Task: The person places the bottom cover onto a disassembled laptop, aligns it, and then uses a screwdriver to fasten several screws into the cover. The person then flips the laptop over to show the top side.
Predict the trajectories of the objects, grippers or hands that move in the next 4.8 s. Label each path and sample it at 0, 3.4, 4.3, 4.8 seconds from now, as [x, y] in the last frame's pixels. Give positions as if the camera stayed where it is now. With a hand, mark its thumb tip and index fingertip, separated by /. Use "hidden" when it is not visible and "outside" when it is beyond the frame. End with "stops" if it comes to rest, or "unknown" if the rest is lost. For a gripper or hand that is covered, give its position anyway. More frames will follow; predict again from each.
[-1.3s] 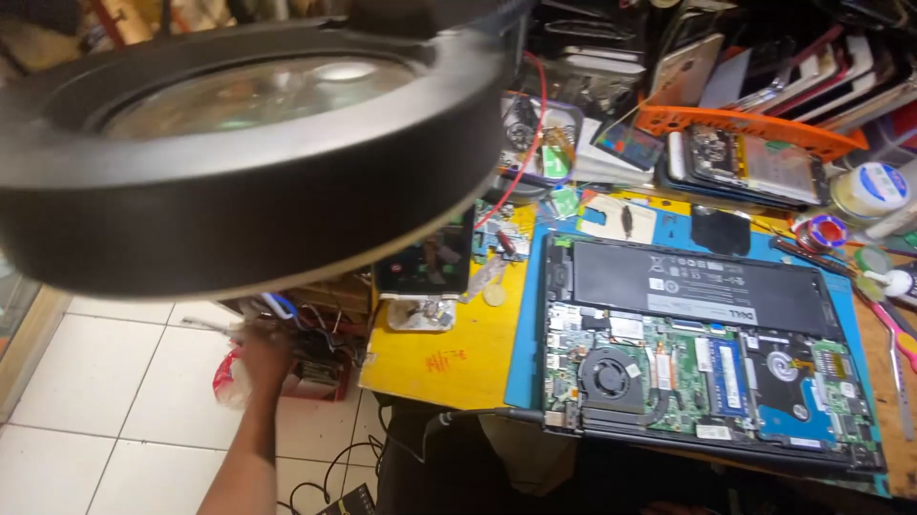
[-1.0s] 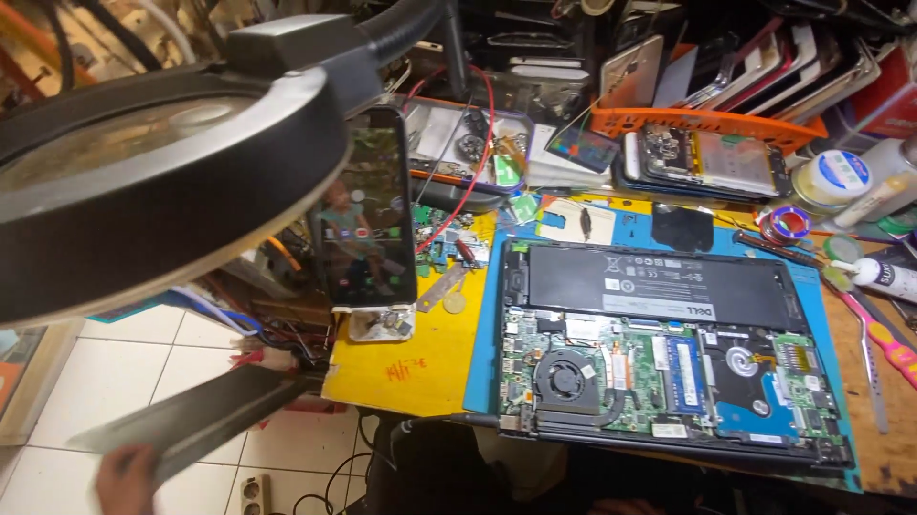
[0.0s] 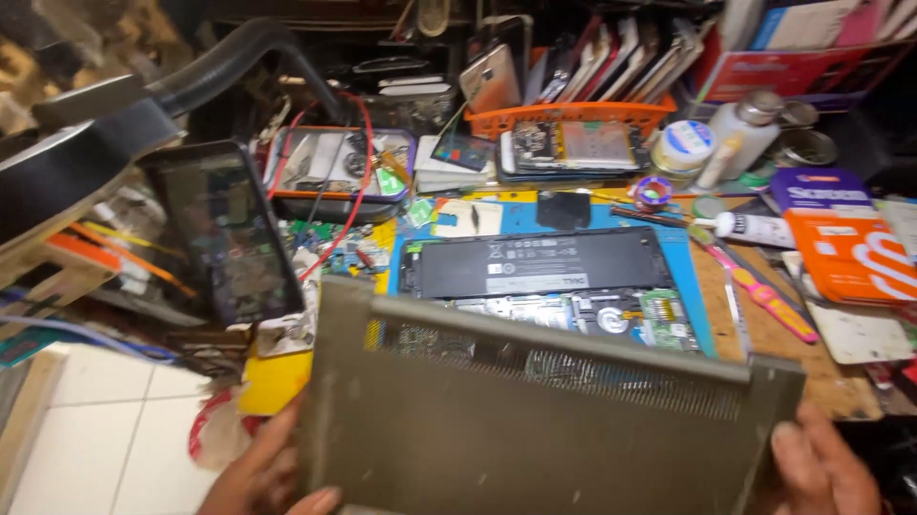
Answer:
grey laptop bottom cover: [545, 422] [532, 263] [539, 335] [539, 336]
left hand: [358, 474]/[337, 381] [396, 224]/[413, 218] [535, 240]/[526, 238] [544, 239]/[531, 234]
right hand: [787, 412]/[769, 364] [542, 485]/[563, 433] [695, 407]/[707, 356] [693, 419]/[708, 371]

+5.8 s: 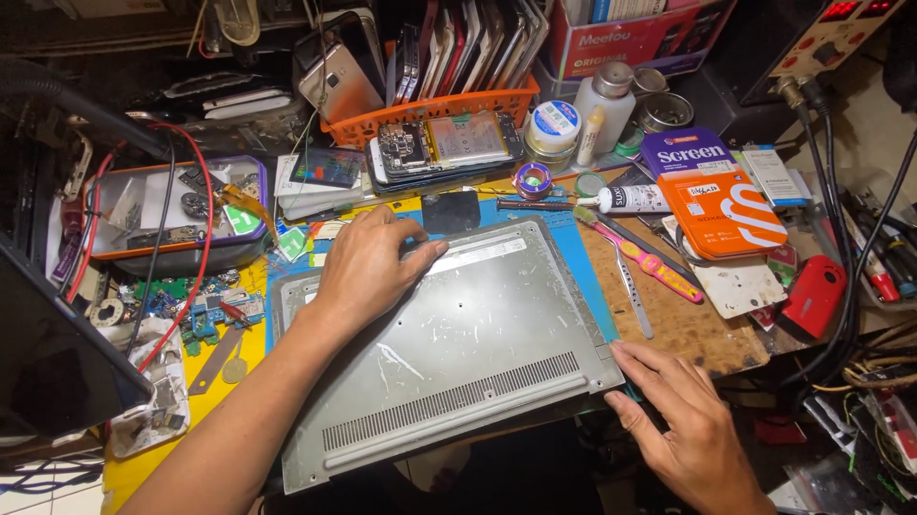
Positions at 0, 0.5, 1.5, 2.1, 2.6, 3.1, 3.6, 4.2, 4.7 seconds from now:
grey laptop bottom cover: [447, 351] [451, 347] [455, 341] [452, 334] [434, 340] [436, 340] [436, 333] [432, 315] [414, 303]
black Dell laptop: [287, 293] [287, 293] [454, 341] [445, 337] [438, 346] [436, 346] [436, 342] [433, 329] [420, 319]
left hand: [442, 245]/[422, 239] [437, 249]/[430, 239] [308, 310]/[283, 277] [362, 396]/[330, 313] [345, 489]/[344, 411] [343, 483]/[339, 422] [321, 473]/[319, 411] [291, 445]/[281, 384] [283, 431]/[269, 375]
right hand: [612, 400]/[613, 351] [542, 279]/[539, 234] [530, 227]/[531, 211] [527, 220]/[526, 201] [585, 421]/[581, 359] [597, 399]/[592, 358] [609, 371]/[605, 351] [619, 343]/[613, 317] [564, 348]/[567, 308]

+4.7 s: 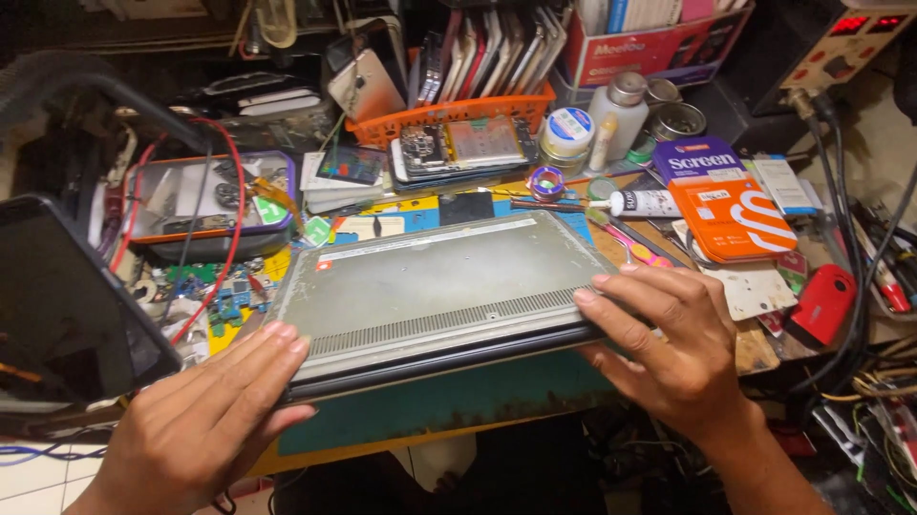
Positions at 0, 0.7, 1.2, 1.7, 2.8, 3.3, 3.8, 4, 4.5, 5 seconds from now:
grey laptop bottom cover: [437, 289] [439, 275] [436, 276] [435, 297] [449, 319] [444, 324] [452, 328] stops
black Dell laptop: [440, 308] [442, 294] [440, 294] [435, 308] [449, 325] [445, 329] [453, 332] stops
left hand: [310, 405]/[302, 349] [329, 384]/[321, 323] [367, 350]/[378, 315] [363, 380]/[388, 349] [395, 425]/[410, 390] [399, 442]/[403, 388] [324, 337]/[254, 275] [323, 331]/[243, 271] [323, 325]/[271, 271] [290, 303]/[247, 279]
right hand: [577, 337]/[582, 299] [497, 325]/[486, 303] [480, 327]/[469, 306] [576, 347]/[575, 315] [615, 392]/[609, 362] [613, 332]/[606, 293] [559, 263]/[569, 255] [564, 263]/[571, 252] [566, 270]/[573, 251] [557, 272]/[567, 261]

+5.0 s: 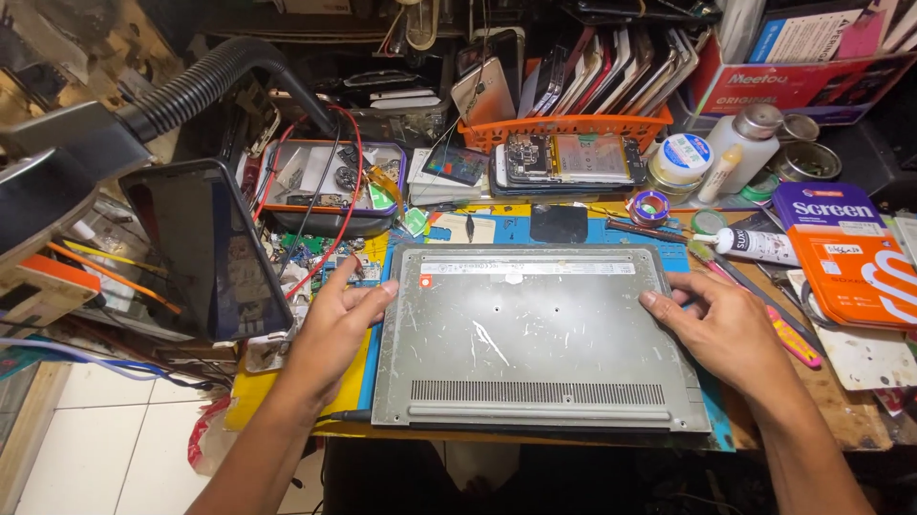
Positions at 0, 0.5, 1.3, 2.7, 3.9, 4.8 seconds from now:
grey laptop bottom cover: [533, 333] [534, 334] [530, 337] [502, 335] [538, 350] [534, 357]
black Dell laptop: [533, 339] [534, 340] [531, 329] [505, 315] [538, 350] [534, 361]
left hand: [393, 282]/[351, 254] [390, 286]/[370, 260] [337, 259]/[347, 264] [301, 349]/[312, 307] [402, 249]/[404, 248] [429, 270]/[417, 266]
right hand: [648, 299]/[658, 290] [656, 305]/[668, 276] [728, 300]/[743, 242] [757, 320]/[770, 270] [653, 255]/[657, 235] [628, 268]/[644, 266]

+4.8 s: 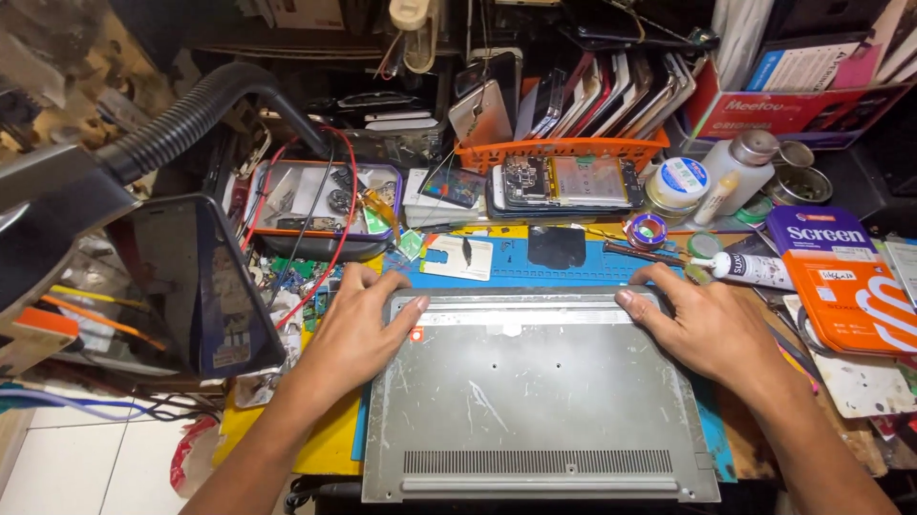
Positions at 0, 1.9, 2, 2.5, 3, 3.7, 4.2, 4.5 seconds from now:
right hand: [627, 297]/[642, 293] [784, 307]/[780, 289] [773, 308]/[768, 290] [620, 244]/[614, 233] [618, 317]/[611, 297] [615, 312]/[603, 294] [632, 298]/[629, 298] [634, 298]/[632, 297]

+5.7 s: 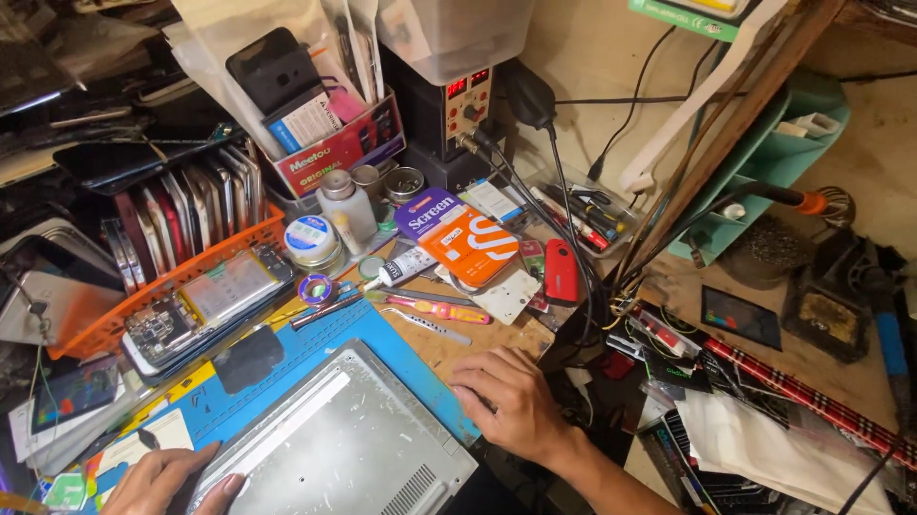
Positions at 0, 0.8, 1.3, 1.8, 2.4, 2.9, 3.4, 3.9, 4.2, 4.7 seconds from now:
grey laptop bottom cover: [344, 451] [333, 472] [314, 502] outside outside [305, 495] [328, 471] [331, 466] [334, 458] [336, 454]
black Dell laptop: [344, 451] [333, 472] [314, 502] outside outside [305, 495] [328, 471] [331, 466] [334, 458] [336, 454]
thin dark precision screwdriver: [327, 309] [327, 309] [327, 309] [320, 311] [344, 276] [328, 321] [338, 327] stops
orange and purple screen protector pack: [457, 236] [457, 236] [457, 236] [457, 236] [457, 236] [457, 236] [453, 229] [471, 198] [436, 216] [439, 233]
left hand: [241, 476]/[222, 447] [241, 483]/[224, 445] [232, 486]/[217, 451] outside outside [202, 487]/[196, 461] [213, 486]/[207, 458] stops
right hand: [455, 385]/[451, 383] [481, 304]/[475, 255] [475, 295]/[463, 259] [338, 309]/[334, 303] [336, 278]/[332, 265] [331, 327]/[328, 317] [454, 287]/[454, 224] [485, 230]/[479, 201] [463, 249]/[453, 219] [539, 273]/[499, 243]

